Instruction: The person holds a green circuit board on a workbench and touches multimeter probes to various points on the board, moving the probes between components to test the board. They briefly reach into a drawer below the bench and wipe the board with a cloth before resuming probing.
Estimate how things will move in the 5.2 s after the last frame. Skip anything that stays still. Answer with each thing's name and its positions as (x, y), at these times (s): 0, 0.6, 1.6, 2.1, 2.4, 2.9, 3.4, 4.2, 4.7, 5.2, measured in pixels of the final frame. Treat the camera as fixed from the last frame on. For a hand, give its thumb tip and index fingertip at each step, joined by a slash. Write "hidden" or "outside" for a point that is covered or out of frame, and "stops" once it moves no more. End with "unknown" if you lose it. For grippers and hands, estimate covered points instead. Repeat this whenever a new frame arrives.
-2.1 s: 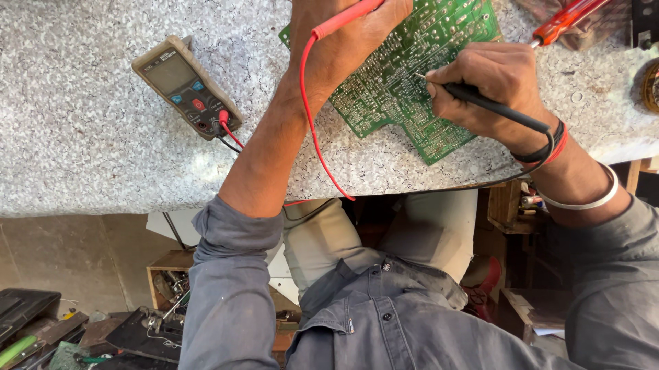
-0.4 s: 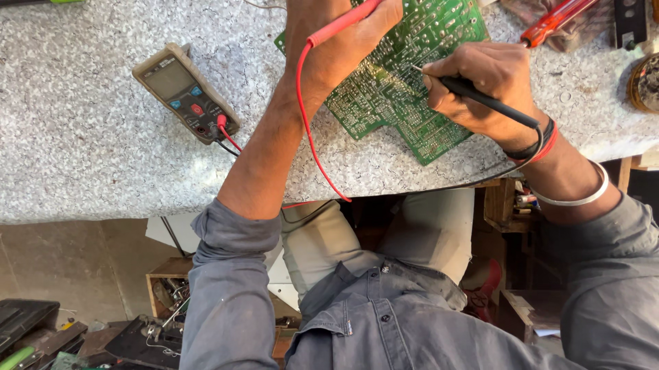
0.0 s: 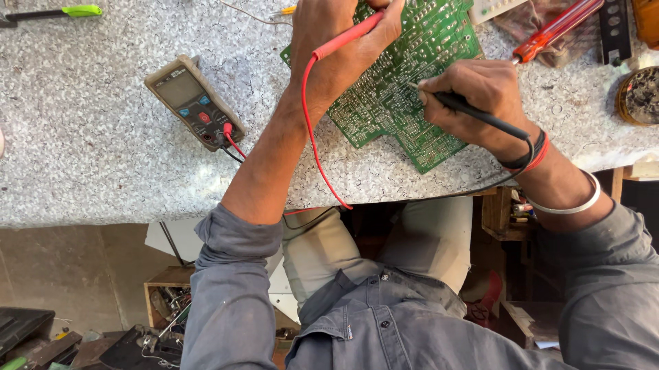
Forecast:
red multimeter probe: (348, 36) (349, 36) (352, 33) (351, 33) (353, 36) (351, 25) outside (400, 7) stops
left hand: (400, 3)/(374, 14) (403, 2)/(383, 6) (405, 3)/(383, 7) (403, 2)/(378, 11) (403, 5)/(376, 12) (398, 4)/(376, 3) outside outside stops

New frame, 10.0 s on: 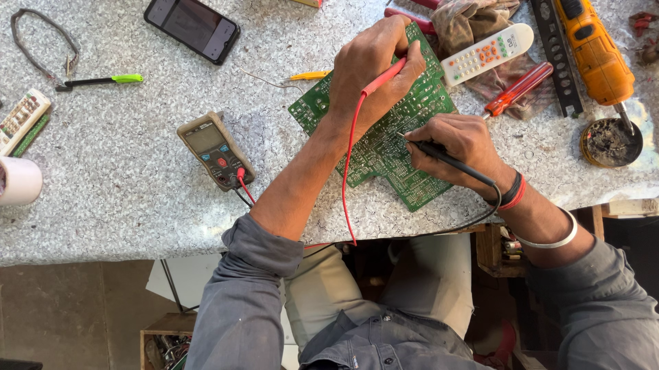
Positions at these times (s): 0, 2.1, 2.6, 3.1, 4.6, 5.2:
black multimeter probe: (451, 161) (449, 176) (455, 164) (451, 168) (446, 163) (466, 154)
left hand: (419, 43)/(399, 51) (429, 57)/(409, 60) unknown
right hand: (413, 149)/(415, 141) (411, 149)/(419, 151) (410, 143)/(420, 146) (411, 139)/(418, 141) (408, 143)/(414, 138) (429, 127)/(435, 120)

